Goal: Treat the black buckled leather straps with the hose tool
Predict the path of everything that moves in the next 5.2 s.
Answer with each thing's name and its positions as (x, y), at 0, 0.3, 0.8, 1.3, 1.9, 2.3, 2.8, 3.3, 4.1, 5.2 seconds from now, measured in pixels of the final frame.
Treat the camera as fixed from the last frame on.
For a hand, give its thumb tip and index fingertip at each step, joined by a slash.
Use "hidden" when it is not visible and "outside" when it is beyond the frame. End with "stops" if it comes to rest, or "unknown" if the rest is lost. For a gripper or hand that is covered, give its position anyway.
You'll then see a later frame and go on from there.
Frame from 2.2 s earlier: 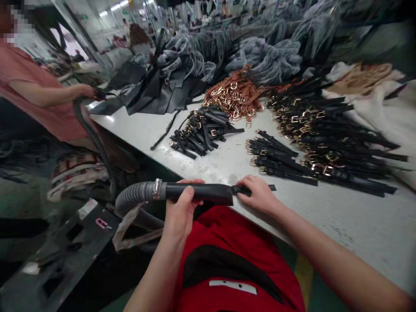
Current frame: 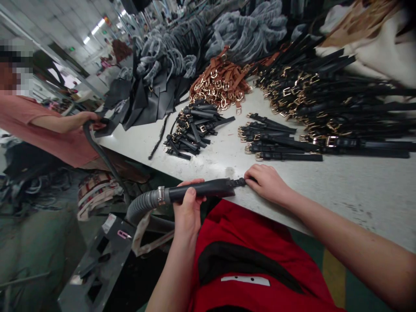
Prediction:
black nozzle with grey ribbed hose: (196, 191) (187, 192) (199, 188) (194, 187) (201, 194) (217, 190) (202, 187) (174, 200) (159, 193) (196, 181)
black leather strap with gold buckle: (250, 181) (247, 181) (251, 179) (251, 178) (258, 188) (261, 188) (257, 188) (267, 165) hidden hidden
black leather strap with gold buckle: (222, 122) (222, 122) (222, 122) (222, 122) (222, 122) (222, 122) (222, 122) (222, 122) (209, 125) (252, 181)
left hand: (192, 188)/(187, 184) (178, 189)/(178, 186) (191, 186)/(190, 183) (183, 184)/(185, 183) (197, 190)/(194, 185) (214, 188)/(208, 182) (197, 183)/(196, 180) (166, 196)/(169, 192) (152, 187)/(157, 187) (200, 177)/(197, 173)
right hand: (247, 180)/(246, 180) (248, 178)/(247, 180) (246, 180)/(245, 179) (246, 179)/(247, 178) (255, 190)/(252, 189) (255, 189)/(250, 183) (254, 189)/(250, 186) (273, 165)/(275, 168) (212, 128)/(211, 127) (246, 181)/(242, 176)

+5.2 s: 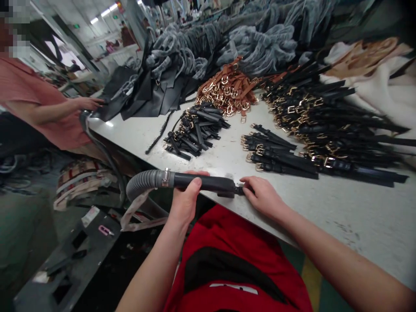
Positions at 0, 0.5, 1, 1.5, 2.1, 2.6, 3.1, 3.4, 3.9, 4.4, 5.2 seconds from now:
black nozzle with grey ribbed hose: (200, 182) (211, 180) (202, 177) (210, 176) (181, 188) (181, 197) (180, 201) (177, 204) (180, 203) (181, 203) (179, 206)
black leather strap with gold buckle: (250, 190) (250, 191) (250, 194) (251, 195) (245, 194) stops
left hand: (205, 178)/(201, 174) (210, 177)/(207, 173) (206, 171)/(203, 169) (210, 172)/(206, 169) (177, 183)/(175, 179) (177, 193)/(176, 187) (174, 197)/(174, 191) (171, 199)/(171, 193) (174, 199)/(174, 192) (177, 198)/(176, 192) (173, 202)/(174, 195)
right hand: (245, 189)/(240, 183) (245, 188)/(240, 182) (247, 196)/(239, 182) (246, 197)/(239, 180) (240, 197)/(236, 189) (240, 196)/(237, 196) (240, 196)/(236, 194) (240, 196)/(236, 193) (240, 195)/(238, 194) (239, 196)/(235, 195) (239, 190)/(235, 191)

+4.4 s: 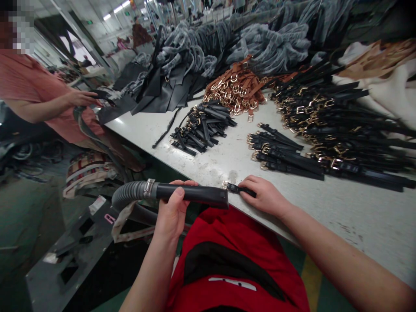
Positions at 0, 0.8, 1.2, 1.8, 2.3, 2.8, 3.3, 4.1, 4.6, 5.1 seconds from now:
black nozzle with grey ribbed hose: (187, 193) (184, 196) (179, 201) (179, 202) (178, 204) (178, 207) (176, 209) (178, 209) (202, 196) (204, 183)
black leather strap with gold buckle: (246, 191) (245, 191) (245, 190) (246, 191) (246, 191) (246, 191) (245, 192) (246, 192) (255, 198) (258, 197)
left hand: (183, 188)/(182, 183) (179, 192)/(180, 186) (173, 196)/(174, 190) (173, 198)/(173, 192) (172, 200)/(173, 194) (172, 203)/(172, 196) (170, 204)/(171, 197) (173, 204)/(174, 197) (203, 193)/(199, 186) (208, 179)/(203, 174)
right hand: (242, 192)/(239, 191) (242, 186)/(238, 187) (242, 185)/(242, 189) (242, 186)/(241, 187) (242, 186)/(243, 189) (245, 184)/(244, 185) (241, 187)/(242, 189) (244, 193)/(246, 190) (252, 197)/(249, 195) (254, 196)/(249, 191)

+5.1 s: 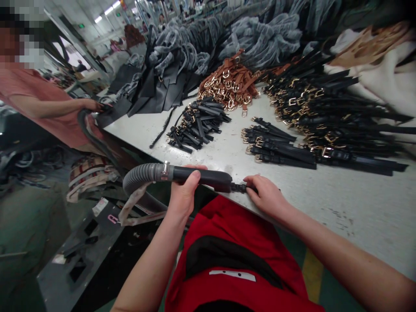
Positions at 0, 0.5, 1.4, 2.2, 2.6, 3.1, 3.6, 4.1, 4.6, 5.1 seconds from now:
black nozzle with grey ribbed hose: (198, 177) (195, 181) (208, 177) (197, 184) (187, 185) (173, 188) (160, 193) (160, 192) (158, 187) (148, 197)
black leather strap with gold buckle: (254, 189) (254, 188) (255, 187) (253, 188) (252, 189) (251, 187) (276, 140) hidden hidden hidden
small bunch of black buckled straps: (274, 146) (274, 146) (274, 146) (274, 146) (274, 146) (274, 146) (274, 146) (267, 136) (266, 127) (266, 127)
left hand: (201, 173)/(196, 169) (196, 175)/(192, 172) (206, 174)/(203, 170) (192, 179)/(190, 175) (182, 180)/(182, 177) (164, 185)/(165, 182) (150, 190)/(154, 186) (150, 187)/(155, 184) (145, 184)/(152, 182) (137, 192)/(143, 190)
right hand: (249, 188)/(244, 183) (249, 188)/(244, 183) (249, 188)/(245, 181) (244, 190)/(241, 187) (244, 190)/(242, 186) (249, 192)/(254, 191) (286, 144)/(284, 145) (263, 150)/(272, 131) (223, 136)/(226, 123) (216, 141)/(216, 143)

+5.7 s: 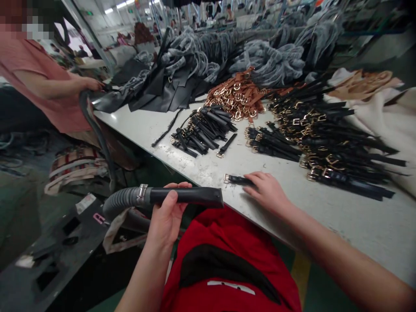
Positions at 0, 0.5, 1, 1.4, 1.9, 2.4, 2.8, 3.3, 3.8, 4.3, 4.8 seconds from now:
black nozzle with grey ribbed hose: (182, 195) (185, 197) (189, 196) (196, 188) (227, 171) (218, 169) (223, 170) (225, 173) (195, 192) (198, 191) (197, 196)
black leather strap with gold buckle: (246, 181) (252, 185) (252, 186) (252, 186) (252, 186) (254, 185) (254, 185) (253, 187) (250, 190) stops
left hand: (175, 190)/(174, 186) (179, 191)/(178, 186) (183, 190)/(183, 185) (191, 183)/(189, 179) (227, 166)/(220, 164) (226, 164)/(220, 162) (228, 166)/(222, 164) (224, 167)/(218, 165) (193, 187)/(190, 182) (194, 186)/(191, 180) (192, 190)/(189, 184)
right hand: (246, 186)/(243, 177) (242, 188)/(239, 183) (241, 187)/(239, 184) (246, 188)/(240, 183) (251, 184)/(248, 184) (251, 183)/(248, 184) (251, 184)/(248, 184) (252, 186)/(248, 186) (248, 193)/(243, 188) stops

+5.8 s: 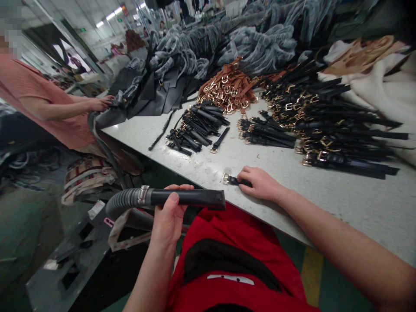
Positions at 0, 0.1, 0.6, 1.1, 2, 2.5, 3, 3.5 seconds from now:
black nozzle with grey ribbed hose: (183, 198) (182, 199) (182, 197) (227, 166) (193, 173) (184, 193) (184, 195) (185, 198)
black leather strap with gold buckle: (245, 183) (245, 183) (248, 182) (255, 183) (252, 184) (257, 195) stops
left hand: (176, 193)/(176, 188) (176, 194)/(176, 188) (176, 192)/(176, 187) (226, 162)/(221, 160) (195, 167)/(191, 165) (183, 189)/(180, 183) (183, 192)/(181, 186) (184, 195)/(182, 189)
right hand: (241, 185)/(238, 184) (242, 184)/(240, 183) (247, 185)/(244, 180) (254, 184)/(251, 183) (250, 184)/(246, 181) (246, 197)/(248, 195) stops

